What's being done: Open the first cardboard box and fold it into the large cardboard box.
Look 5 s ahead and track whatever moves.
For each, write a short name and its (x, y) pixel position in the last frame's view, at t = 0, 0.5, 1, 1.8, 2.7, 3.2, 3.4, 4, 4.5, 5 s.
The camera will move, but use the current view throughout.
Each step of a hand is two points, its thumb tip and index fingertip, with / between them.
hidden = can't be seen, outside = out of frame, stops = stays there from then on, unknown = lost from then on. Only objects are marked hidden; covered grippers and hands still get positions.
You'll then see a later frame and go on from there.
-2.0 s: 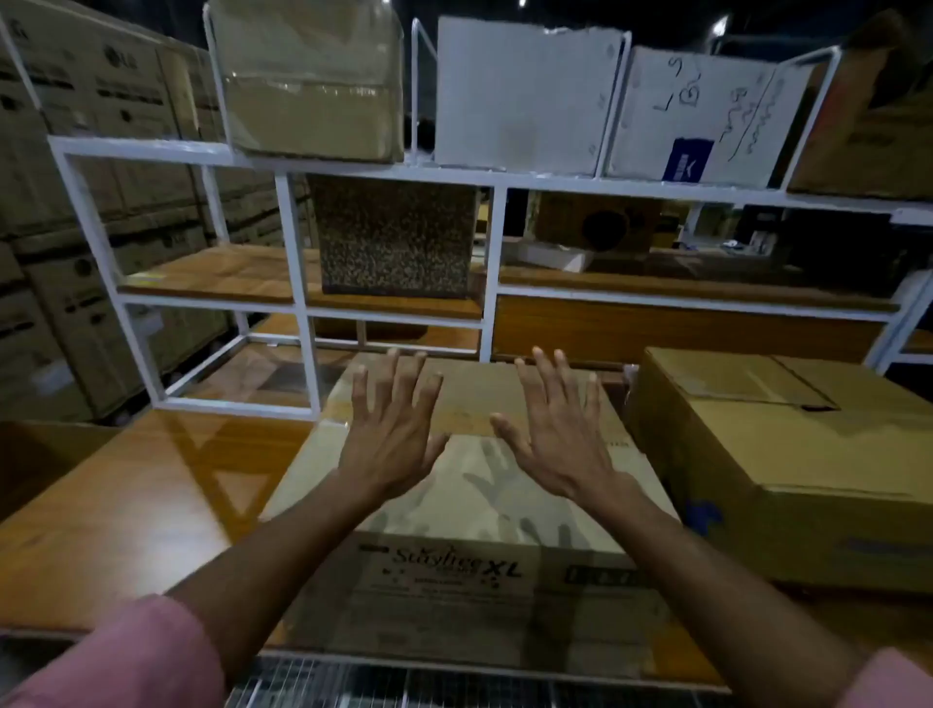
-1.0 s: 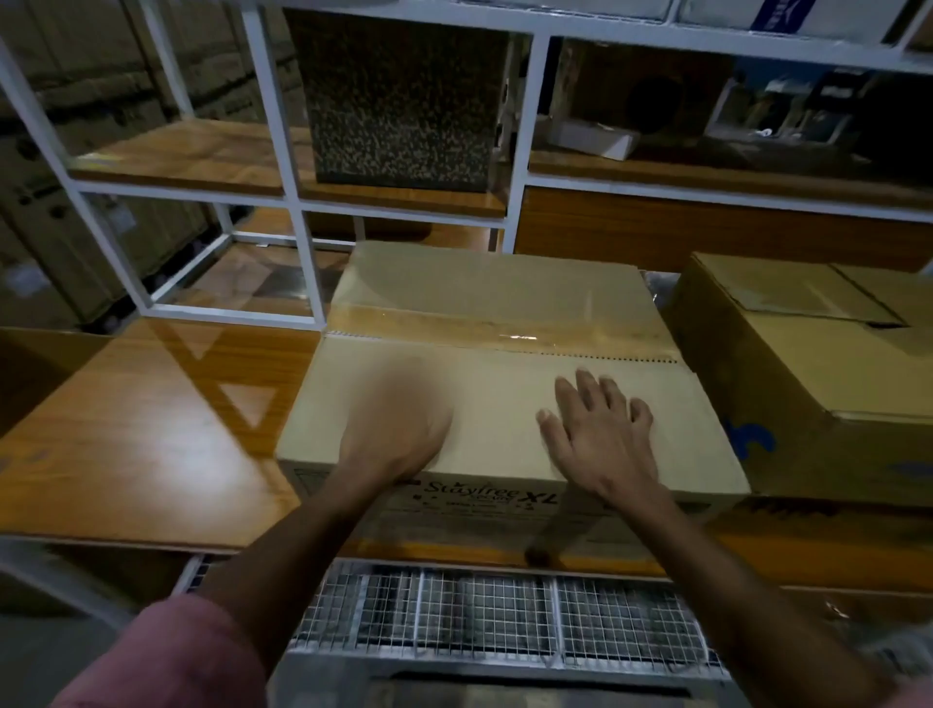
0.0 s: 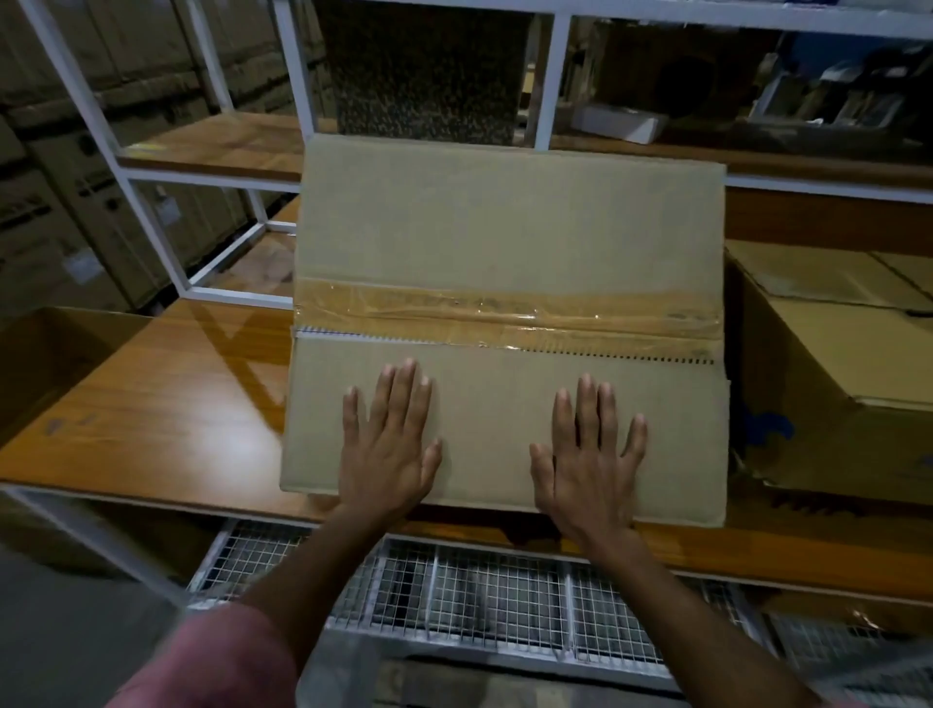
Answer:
large Stayfree cardboard box: (507, 339) (496, 293) (495, 300) (489, 377) (495, 357) (491, 388) (486, 406) (469, 392) (450, 370) (448, 369)
left hand: (437, 438)/(416, 376) (440, 403)/(416, 350) (436, 421)/(417, 355) (436, 330)/(412, 281) (405, 265)/(394, 239) (378, 418)/(354, 336) (391, 490)/(365, 418) (423, 411)/(398, 404) (405, 347)/(382, 347) (391, 344)/(369, 339)
right hand: (541, 444)/(573, 391) (513, 417)/(540, 372) (516, 440)/(533, 387) (535, 368)/(556, 323) (585, 280)/(598, 254) (577, 435)/(607, 368) (546, 532)/(568, 458) (532, 436)/(546, 448) (465, 373)/(478, 354) (439, 309)/(462, 311)

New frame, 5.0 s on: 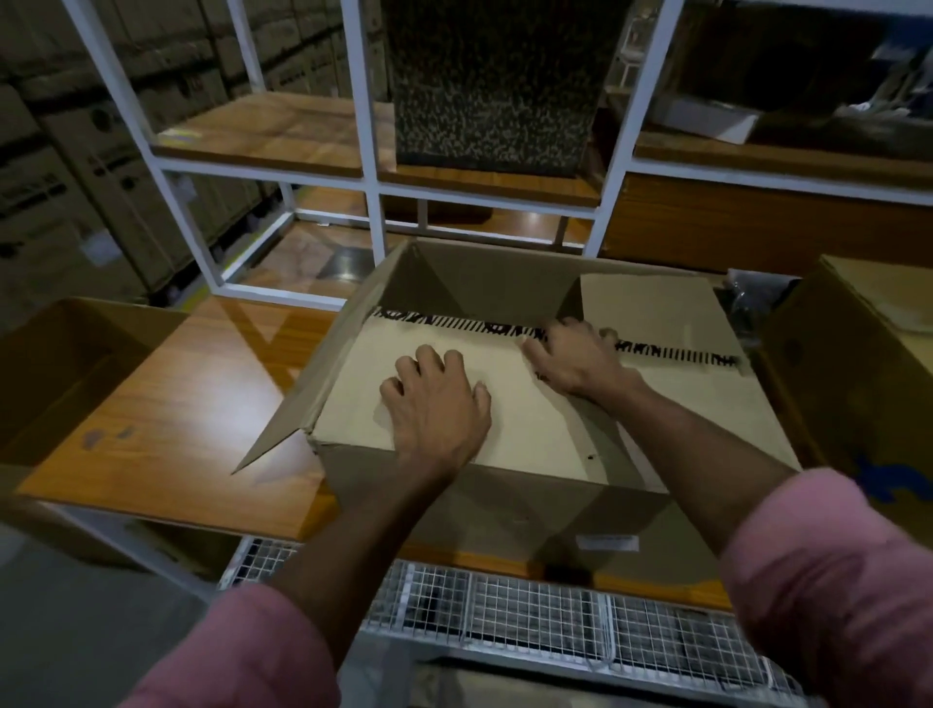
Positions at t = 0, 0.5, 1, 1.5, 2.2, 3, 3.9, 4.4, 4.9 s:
large Stayfree cardboard box: (542, 409) (591, 464) (560, 462) (511, 447) (525, 481) (462, 452) (504, 453) (533, 475) (431, 394)
left hand: (480, 380)/(450, 370) (590, 266)/(536, 274) (524, 483)/(493, 484) (487, 498)/(461, 494) (603, 429)/(626, 439) (521, 506)/(487, 504) (568, 517)/(554, 505) (610, 549)/(596, 554) (820, 566)/(754, 484)
right hand: (525, 337)/(543, 335) (604, 280)/(616, 326) (555, 530)/(546, 492) (515, 520)/(515, 492) (556, 517)/(564, 463) (630, 468)/(668, 438) (685, 552)/(704, 542) (728, 575)/(751, 555) (854, 574)/(848, 499)

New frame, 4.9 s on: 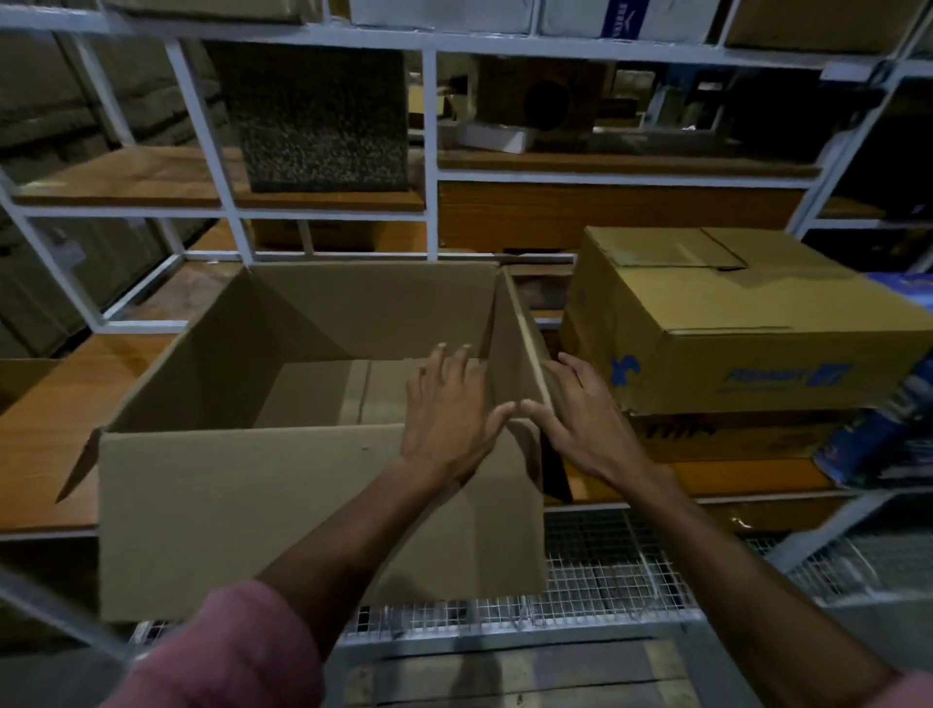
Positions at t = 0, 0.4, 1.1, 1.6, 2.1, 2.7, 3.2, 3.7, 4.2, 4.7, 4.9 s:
yellow-brown Flipkart cardboard box: (736, 318) (736, 318) (723, 332) (717, 326) (764, 224) (784, 248) (801, 194) (752, 289) (743, 305) (741, 306) (723, 304)
left hand: (510, 398)/(483, 362) (620, 321)/(599, 283) (685, 256)/(646, 242) (678, 249)/(627, 238) (718, 186)/(693, 129) (714, 205)/(715, 102) (692, 228)/(723, 167) (686, 340)/(665, 328) (717, 353)/(696, 320) (718, 300)/(695, 253) (674, 290)/(632, 284)
right hand: (529, 397)/(544, 362) (659, 293)/(673, 274) (769, 262)/(773, 257) (778, 244)/(771, 242) (856, 188)/(881, 146) (877, 216)/outside (907, 227)/outside (846, 333)/(884, 332) (792, 325)/(799, 315) (732, 297)/(708, 278) (706, 298)/(697, 294)

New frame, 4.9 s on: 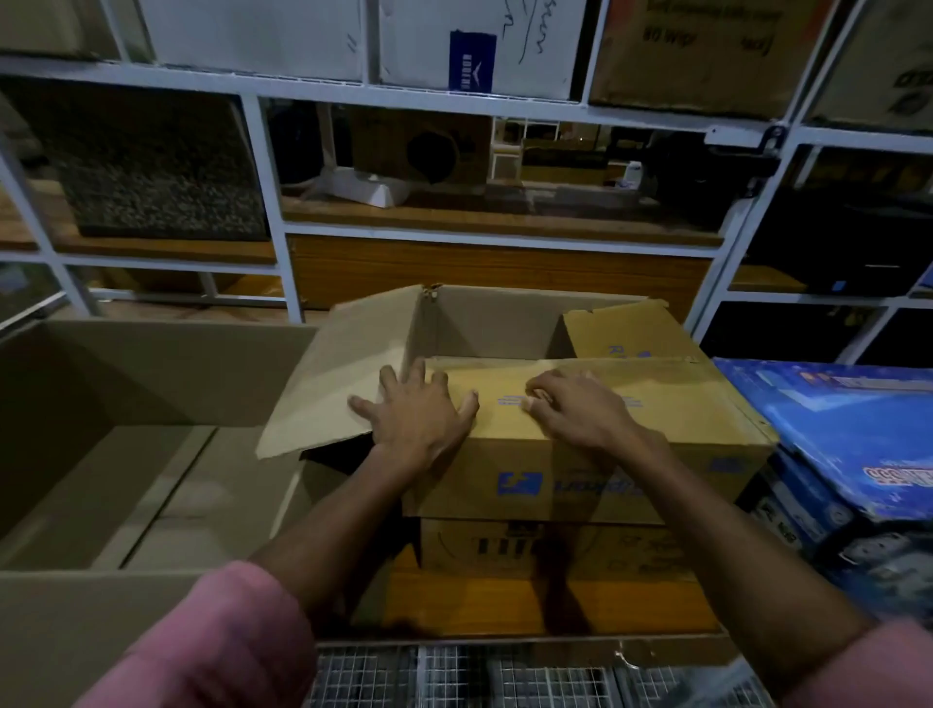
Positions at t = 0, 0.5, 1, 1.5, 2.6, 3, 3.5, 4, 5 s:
yellow-brown Flipkart cardboard box: (561, 401) (563, 404) (595, 424) (545, 438) (568, 431) (577, 431) (589, 425) (584, 429) (447, 334)
left hand: (475, 390)/(444, 374) (478, 357)/(456, 334) (552, 283)/(516, 305) (529, 452)/(517, 457) (620, 435)/(597, 445) (638, 446)/(608, 445) (590, 479)/(570, 433) (495, 486)/(439, 402) (264, 478)/(173, 432)
right hand: (524, 397)/(529, 388) (518, 320)/(531, 322) (584, 307)/(577, 311) (549, 478)/(545, 444) (699, 399)/(737, 376) (708, 410)/(703, 419) (707, 480)/(727, 450) (678, 505)/(722, 429) (632, 485)/(657, 429)

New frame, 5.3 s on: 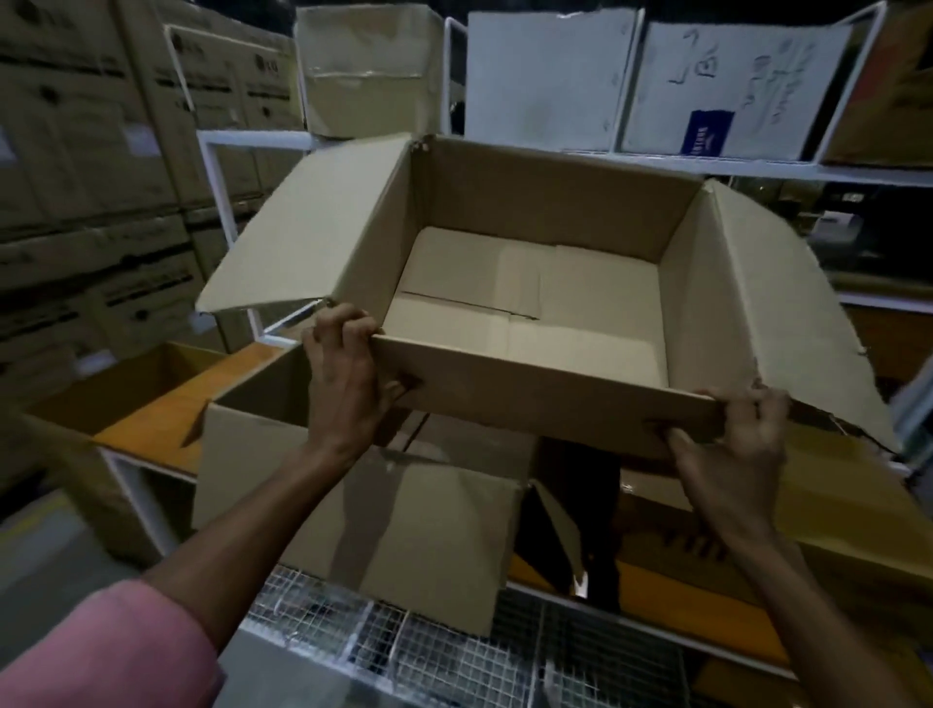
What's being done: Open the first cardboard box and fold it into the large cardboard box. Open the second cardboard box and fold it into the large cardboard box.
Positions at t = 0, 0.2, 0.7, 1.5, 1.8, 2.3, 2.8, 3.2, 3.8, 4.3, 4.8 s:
yellow-brown Flipkart cardboard box: (542, 309) (501, 305) (465, 333) (464, 379) (459, 367) (456, 384) (450, 393) (441, 389) (441, 390) (410, 404) (410, 404)
left hand: (413, 379)/(378, 324) (356, 366)/(321, 311) (312, 371)/(274, 322) (285, 381)/(264, 306) (303, 425)/(306, 331) (313, 447)/(329, 358) (289, 430)/(306, 427) (316, 413)/(320, 406) (364, 399)/(387, 398) (493, 408)/(497, 398) (680, 448)/(679, 406)
right hand: (670, 430)/(704, 391) (591, 402)/(621, 365) (496, 394)/(527, 364) (441, 386)/(468, 367) (440, 353)/(471, 333) (458, 371)/(482, 338) (402, 425)/(418, 452) (415, 390)/(426, 427) (423, 393)/(435, 415) (522, 404)/(527, 390) (683, 429)/(701, 407)

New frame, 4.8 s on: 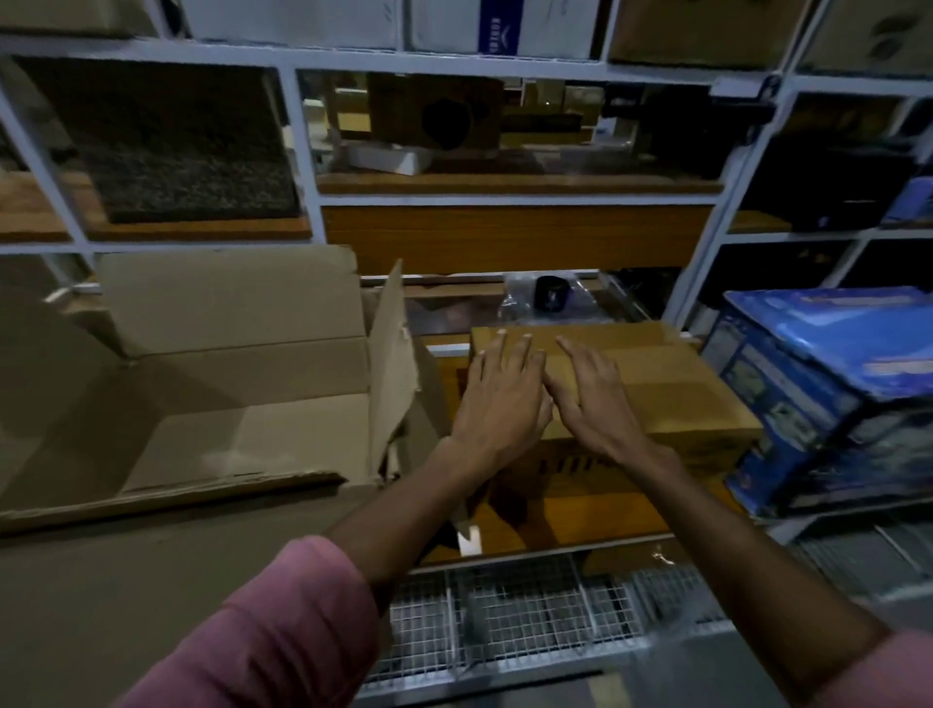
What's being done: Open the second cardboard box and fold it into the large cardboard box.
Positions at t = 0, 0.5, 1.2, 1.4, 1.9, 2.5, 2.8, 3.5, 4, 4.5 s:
small taped brown box with black print: (627, 401) (627, 401) (582, 393) (580, 392) (584, 395) (591, 365) (609, 363) (594, 361) (604, 360) (633, 390)
left hand: (548, 394)/(539, 348) (596, 391)/(579, 347) (541, 350)/(520, 342) (542, 349)/(513, 332) (539, 356)/(500, 345) (522, 415)/(497, 365) (533, 378)/(506, 352) (542, 285)/(507, 275) (549, 296)/(511, 283) (587, 380)/(536, 333)
right hand: (547, 372)/(558, 342) (630, 382)/(643, 353) (638, 354)/(653, 343) (636, 353)/(653, 341) (642, 370)/(657, 344) (667, 423)/(695, 394) (709, 369)/(728, 358) (656, 281)/(680, 275) (674, 297)/(685, 280) (716, 359)/(735, 322)

